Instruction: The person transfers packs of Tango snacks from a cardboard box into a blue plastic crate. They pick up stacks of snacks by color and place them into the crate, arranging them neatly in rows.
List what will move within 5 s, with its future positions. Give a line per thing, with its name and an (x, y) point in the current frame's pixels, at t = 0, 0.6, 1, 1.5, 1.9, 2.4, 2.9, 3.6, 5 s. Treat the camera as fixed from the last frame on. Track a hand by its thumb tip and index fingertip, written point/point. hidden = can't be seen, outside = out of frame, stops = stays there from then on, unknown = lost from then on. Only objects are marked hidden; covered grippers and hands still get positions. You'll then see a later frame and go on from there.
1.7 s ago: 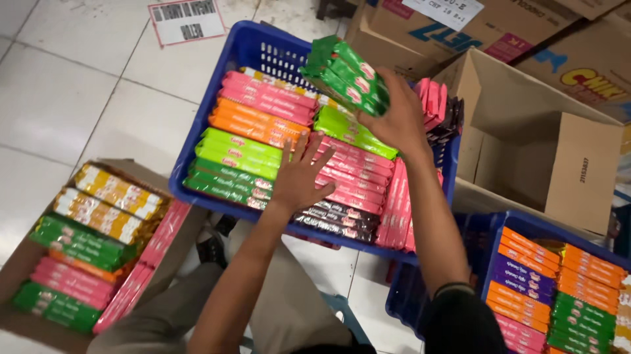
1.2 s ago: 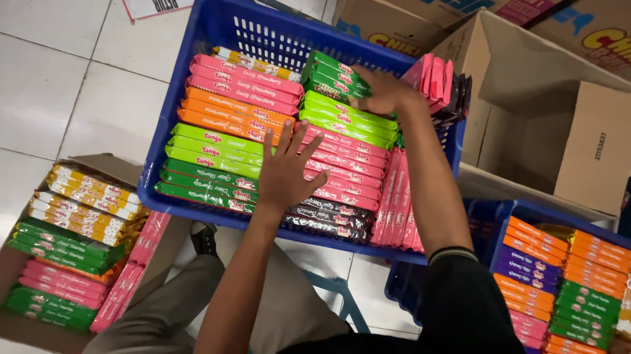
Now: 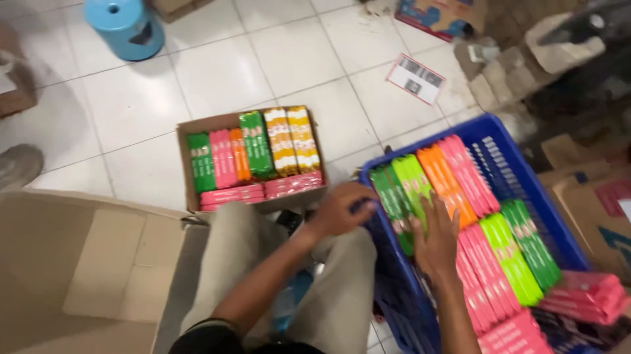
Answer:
stack of dark green Tango packs: (256, 145) (256, 145) (254, 140) (246, 139) (335, 196) (496, 221) (503, 154) (423, 132) (528, 154)
stack of yellow-white Tango packs: (280, 141) (280, 141) (280, 141) (280, 141) (280, 141) (280, 141) (280, 141) (280, 141) (316, 124)
left hand: (374, 212)/(376, 202) (252, 164)/(233, 160) (263, 150)/(245, 152) (236, 154)/(222, 149) (313, 225)/(309, 192) (449, 237)/(460, 213) (467, 230)/(479, 199) (430, 213)/(429, 183) (337, 138)/(303, 137)
right hand: (419, 224)/(424, 198) (378, 217)/(389, 190) (376, 216)/(387, 190) (372, 214)/(380, 199) (350, 220)/(350, 198) (488, 259)/(541, 248) (514, 184)/(538, 156) (436, 165)/(442, 145) (453, 247)/(468, 226)

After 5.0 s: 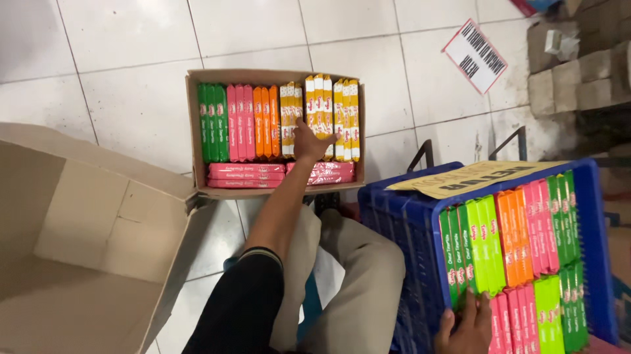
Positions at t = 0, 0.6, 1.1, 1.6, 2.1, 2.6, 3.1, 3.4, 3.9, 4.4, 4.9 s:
stack of yellow-white Tango packs: (318, 110) (308, 129) (470, 267) outside outside outside outside outside outside stops
left hand: (341, 137)/(299, 122) (312, 157)/(292, 138) (449, 334)/(457, 288) outside outside/(515, 333) outside/(516, 333) outside/(513, 331) outside/(512, 329) (493, 337)/(503, 321) (341, 170)/(317, 152) (354, 133)/(321, 119)
right hand: (450, 313)/(473, 292) (474, 310)/(486, 302) (503, 346)/(499, 296) outside outside outside outside outside (475, 334)/(505, 325) (475, 340)/(498, 324) (476, 344)/(487, 336)

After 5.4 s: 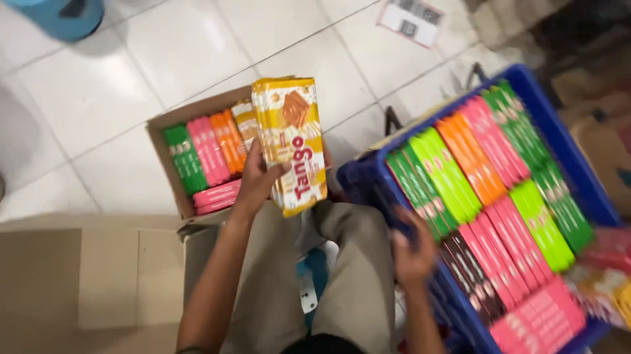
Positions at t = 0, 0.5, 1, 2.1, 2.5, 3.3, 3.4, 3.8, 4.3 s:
stack of yellow-white Tango packs: (291, 145) (409, 216) (591, 252) (565, 329) (568, 329) (570, 336) stops
stack of pink Tango packs: (217, 198) (217, 198) (217, 198) (217, 198) (217, 198) (217, 198) (228, 198) (234, 201) (228, 199)
left hand: (291, 167)/(279, 140) (419, 260)/(407, 215) (455, 234)/(461, 204) (434, 230)/(450, 205) (436, 229)/(449, 203) (236, 195)/(234, 177) (229, 204)/(224, 184) (236, 214)/(236, 179) (227, 204)/(232, 185)
right hand: (403, 235)/(406, 213) (424, 262)/(422, 239) (606, 299)/outside (535, 339)/(597, 346) (533, 343)/(587, 344) (408, 256)/(426, 226) (409, 258)/(427, 227) (407, 249)/(427, 219) (408, 249)/(429, 219)

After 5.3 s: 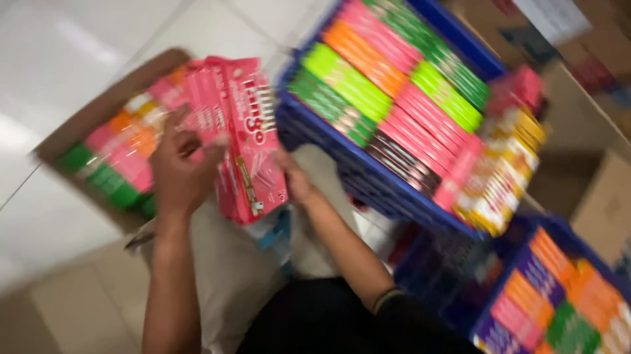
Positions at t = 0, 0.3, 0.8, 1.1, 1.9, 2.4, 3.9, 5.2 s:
stack of pink Tango packs: (237, 138) (344, 154) (471, 152) (453, 155) (466, 154) (469, 152) (463, 151) (463, 151)
stack of pink Tango packs: (213, 143) (213, 143) (213, 143) (213, 143) (213, 143) (213, 143) (216, 139) (294, 120)
left hand: (224, 145)/(188, 116) (274, 133)/(264, 113) (334, 128)/(326, 104) (332, 131)/(326, 106) (333, 132)/(327, 106) (333, 130)/(329, 106) (217, 165)/(205, 137) (282, 145)/(259, 102)
right hand: (278, 151)/(260, 137) (367, 178)/(366, 158) (478, 167)/(505, 159) (468, 170)/(480, 164) (436, 183)/(464, 159) (433, 181)/(466, 159) (314, 153)/(320, 120) (349, 193)/(355, 172)

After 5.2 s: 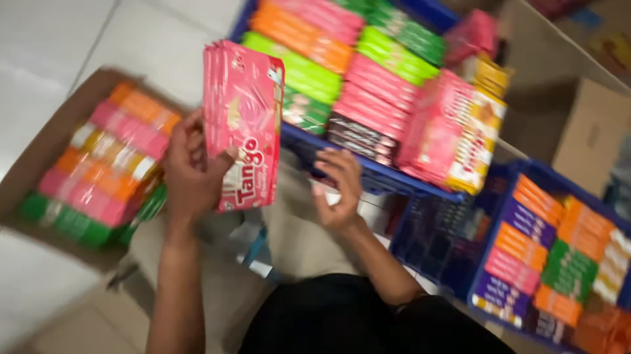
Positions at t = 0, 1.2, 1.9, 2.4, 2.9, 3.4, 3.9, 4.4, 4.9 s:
stack of pink Tango packs: (437, 126) (437, 126) (439, 118) (423, 127) stops
stack of pink Tango packs: (243, 125) (399, 103) (396, 106) (382, 112) stops
stack of dark green Tango packs: (65, 220) (65, 220) (65, 220) (65, 220) (65, 220) (58, 229) (63, 223) (8, 233) (206, 148)
left hand: (236, 154)/(201, 114) (387, 108)/(378, 92) (382, 115)/(374, 97) (321, 153)/(317, 131) (135, 216)/(113, 216) (101, 233)/(55, 251) (106, 228)/(67, 247) (57, 244)/outside (237, 231)/(234, 219)
right hand: (318, 188)/(320, 165) (441, 158)/(474, 135) (417, 174)/(436, 143) (385, 177)/(399, 158) (239, 134)/(235, 94) (221, 136)/(214, 94) (222, 135)/(213, 93) (223, 131)/(218, 117) (209, 146)/(206, 157)

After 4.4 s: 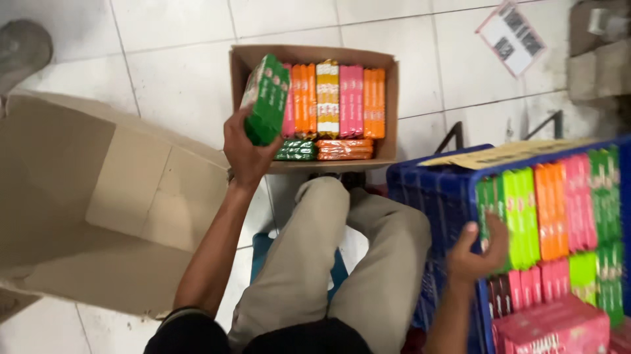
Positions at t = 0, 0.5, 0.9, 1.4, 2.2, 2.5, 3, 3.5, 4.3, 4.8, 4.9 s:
stack of dark green Tango packs: (266, 98) (432, 201) (506, 249) (447, 167) (439, 103) (461, 116) (474, 121) (484, 127) (626, 276) stops
left hand: (278, 138)/(249, 114) (403, 297)/(434, 304) (448, 282)/(452, 252) (402, 198)/(401, 175) (387, 220)/(386, 201) (368, 243)/(366, 224) (370, 241)/(367, 223) (378, 243)/(377, 225) (453, 234)/(458, 215) (311, 139)/(279, 124) (311, 132)/(277, 119)
right hand: (468, 223)/(481, 213) (462, 229)/(436, 221) (563, 301)/(590, 305) (467, 185)/(532, 179) (446, 160)/(485, 106) (483, 167)/(502, 121) (496, 174)/(515, 128) (509, 183)/(530, 136) (484, 239)/(527, 216) (459, 227)/(495, 206) (459, 225)/(495, 204)

